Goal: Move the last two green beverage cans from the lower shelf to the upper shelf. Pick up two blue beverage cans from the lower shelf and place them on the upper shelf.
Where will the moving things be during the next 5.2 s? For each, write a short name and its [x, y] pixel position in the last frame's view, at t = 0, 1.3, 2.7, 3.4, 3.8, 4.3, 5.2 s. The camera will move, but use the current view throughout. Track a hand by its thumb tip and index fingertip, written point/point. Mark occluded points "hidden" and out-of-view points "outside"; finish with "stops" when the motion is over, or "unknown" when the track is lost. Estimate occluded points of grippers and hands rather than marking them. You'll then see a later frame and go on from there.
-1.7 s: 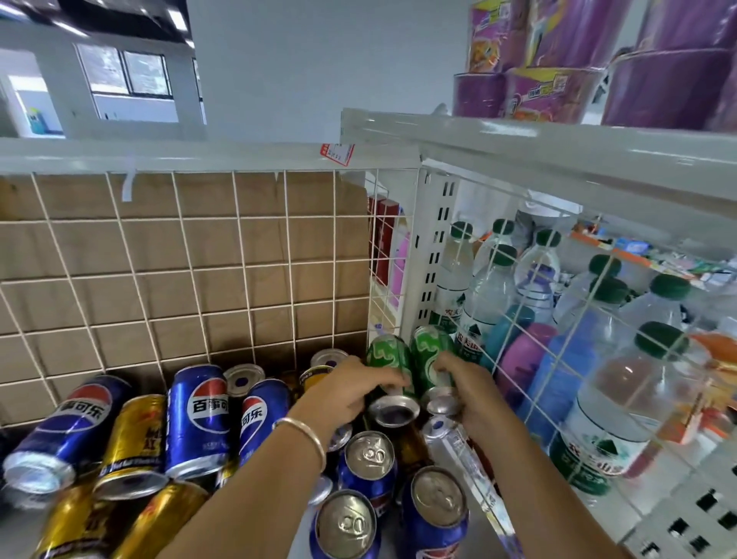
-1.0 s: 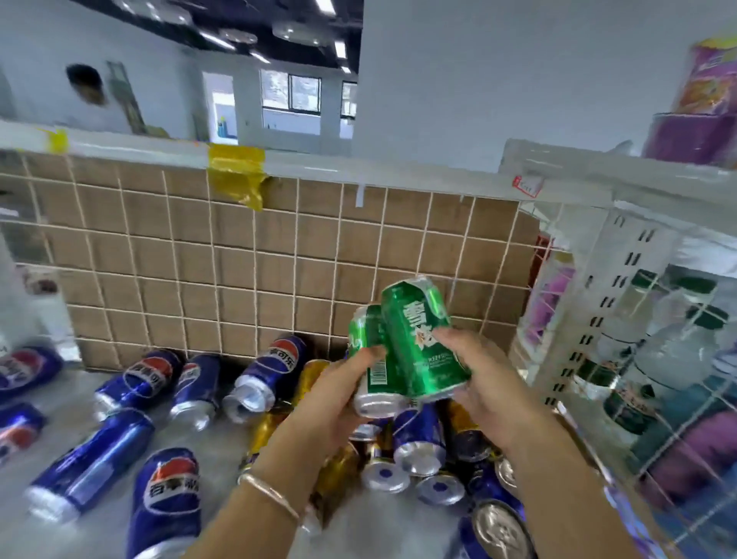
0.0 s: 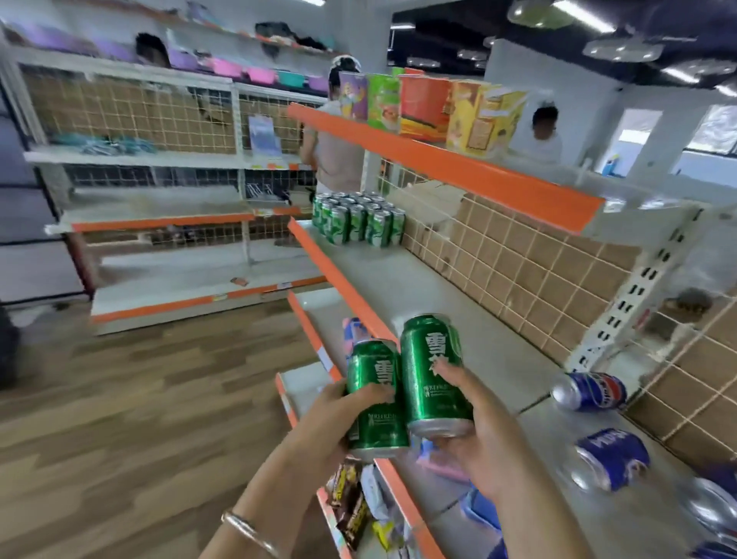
green soda can: [377, 399] [342, 245] [337, 233] [347, 235] stops
green soda can: [435, 376] [373, 245] [362, 227] [366, 230] stops
left hand: [396, 405]/[395, 386] [348, 242]/[348, 236] [334, 234]/[337, 227] [336, 242]/[337, 235] [335, 243]/[332, 235] [381, 256]/[385, 247] [497, 388]/[534, 353]
right hand: [436, 372]/[414, 366] [360, 242]/[364, 242] [350, 225]/[363, 225] [333, 241]/[351, 237] [335, 246]/[347, 247] [386, 262]/[395, 256] [508, 397]/[559, 412]

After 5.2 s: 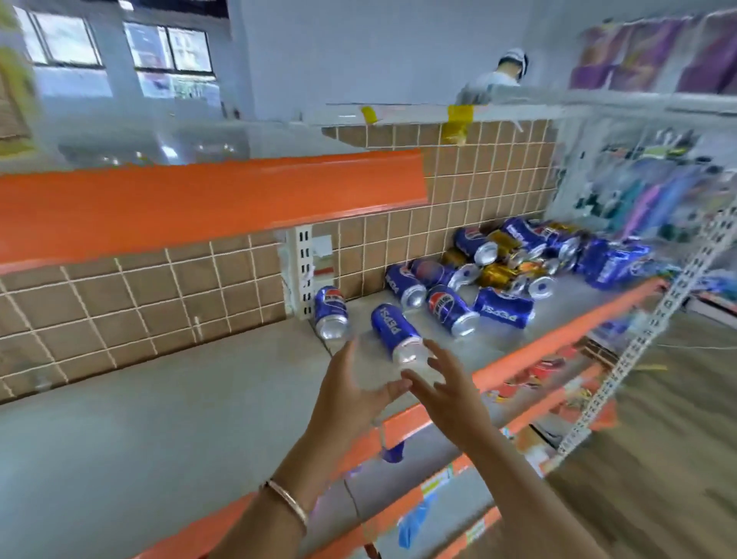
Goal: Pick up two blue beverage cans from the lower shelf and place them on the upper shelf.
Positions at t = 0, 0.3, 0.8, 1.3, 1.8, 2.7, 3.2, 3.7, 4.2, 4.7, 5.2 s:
blue Pepsi can: [451, 311] [451, 311] [451, 311] [457, 309] [474, 303] [493, 290] [464, 344] outside outside outside outside
blue Pepsi can: [504, 308] [504, 308] [504, 308] [502, 309] [503, 309] [524, 281] [488, 322] [300, 511] outside outside outside
left hand: [409, 378]/[362, 325] [531, 361]/[483, 304] [518, 296]/[486, 272] [471, 300]/[437, 308] [477, 305]/[471, 305] [488, 282]/[478, 290] [466, 338]/[442, 337] outside/[225, 556] outside outside outside
right hand: [400, 372]/[417, 337] [518, 358]/[538, 334] [521, 298]/[534, 280] [498, 308]/[501, 291] [493, 309]/[498, 310] [528, 290]/[498, 286] [488, 340]/[455, 333] [286, 533]/[256, 514] outside outside outside

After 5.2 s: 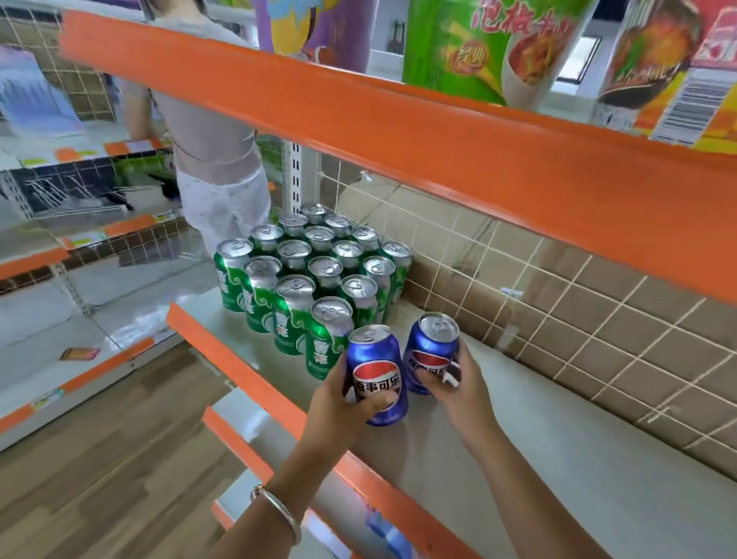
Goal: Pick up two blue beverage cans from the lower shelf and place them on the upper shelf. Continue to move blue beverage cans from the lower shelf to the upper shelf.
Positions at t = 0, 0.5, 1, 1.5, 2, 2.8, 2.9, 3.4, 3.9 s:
blue Pepsi can: [375, 375] [390, 396] [389, 391] [406, 351] [410, 309] [409, 309] stops
blue Pepsi can: [431, 353] [421, 299] [423, 288] [426, 277] stops
left hand: [396, 402]/[376, 356] [397, 440]/[386, 370] [398, 433]/[388, 369] [415, 382]/[404, 347] [394, 388]/[375, 343] [399, 383]/[394, 362] [397, 378]/[394, 357] [538, 424]/[511, 383] outside
right hand: [415, 373]/[437, 332] [406, 314]/[424, 290] [405, 305]/[432, 284] [396, 364]/[404, 339] [393, 322]/[414, 290] [390, 323]/[421, 296] [388, 323]/[422, 294] [531, 401]/[560, 388] outside

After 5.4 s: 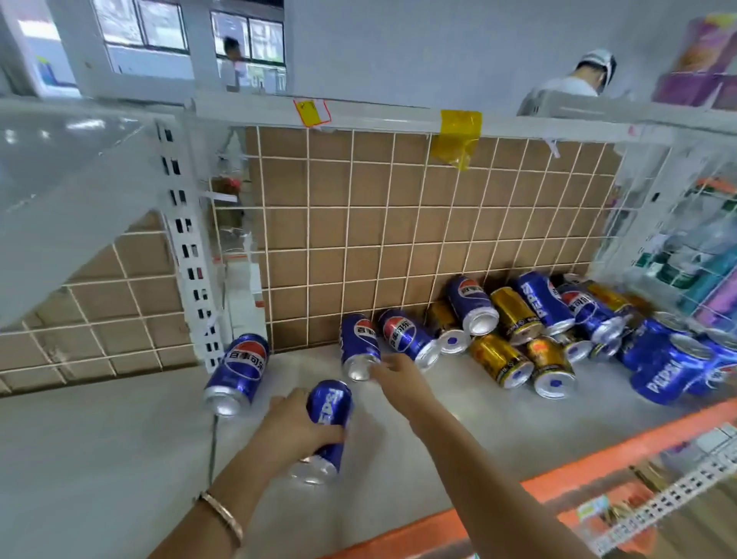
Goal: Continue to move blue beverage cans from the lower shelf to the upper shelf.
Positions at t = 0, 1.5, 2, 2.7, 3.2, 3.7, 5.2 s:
blue Pepsi can: [324, 429] [310, 426] outside hidden hidden hidden outside
blue Pepsi can: [360, 345] [360, 400] [196, 485] outside outside outside outside
left hand: [350, 432]/[311, 397] [338, 420]/[317, 409] outside/[117, 526] unknown
right hand: [368, 367]/[377, 360] [355, 415]/[355, 395] [181, 540]/[176, 482] outside outside outside outside

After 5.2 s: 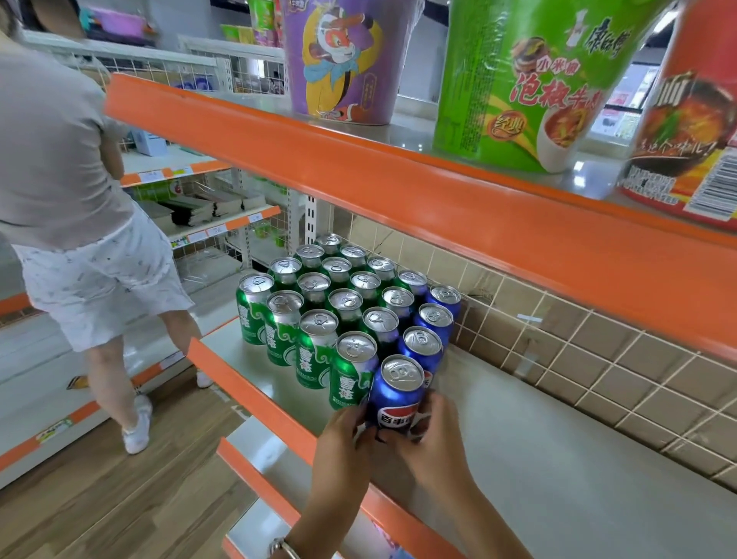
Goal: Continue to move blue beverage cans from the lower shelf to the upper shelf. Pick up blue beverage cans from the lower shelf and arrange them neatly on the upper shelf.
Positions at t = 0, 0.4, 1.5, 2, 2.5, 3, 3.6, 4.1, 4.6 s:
left hand: [368, 436]/[380, 409] [372, 433]/[367, 398] [420, 467]/[409, 424] outside/[731, 554] unknown
right hand: [377, 437]/[407, 399] [368, 425]/[422, 380] [379, 426]/[444, 376] outside unknown

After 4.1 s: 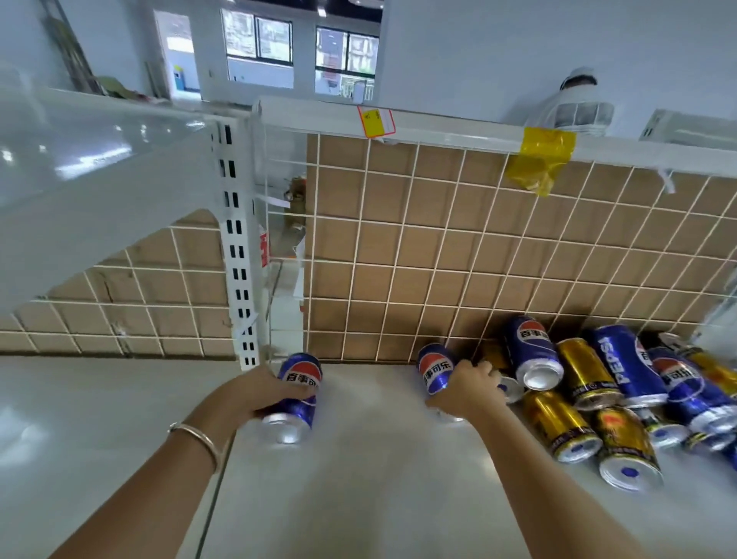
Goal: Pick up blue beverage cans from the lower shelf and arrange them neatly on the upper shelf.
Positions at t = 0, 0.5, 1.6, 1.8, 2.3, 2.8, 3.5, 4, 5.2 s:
blue Pepsi can: [293, 398] [340, 413] [206, 485] [68, 555] outside outside outside outside outside
blue Pepsi can: [440, 378] [404, 393] [275, 443] [171, 486] outside outside outside outside outside
left hand: [316, 401]/[296, 393] [367, 408]/[341, 386] [232, 486]/[213, 472] outside/[72, 527] outside outside outside outside outside
right hand: [428, 402]/[462, 367] [388, 409]/[420, 367] [268, 476]/[262, 447] [157, 535]/[150, 493] outside outside outside outside outside

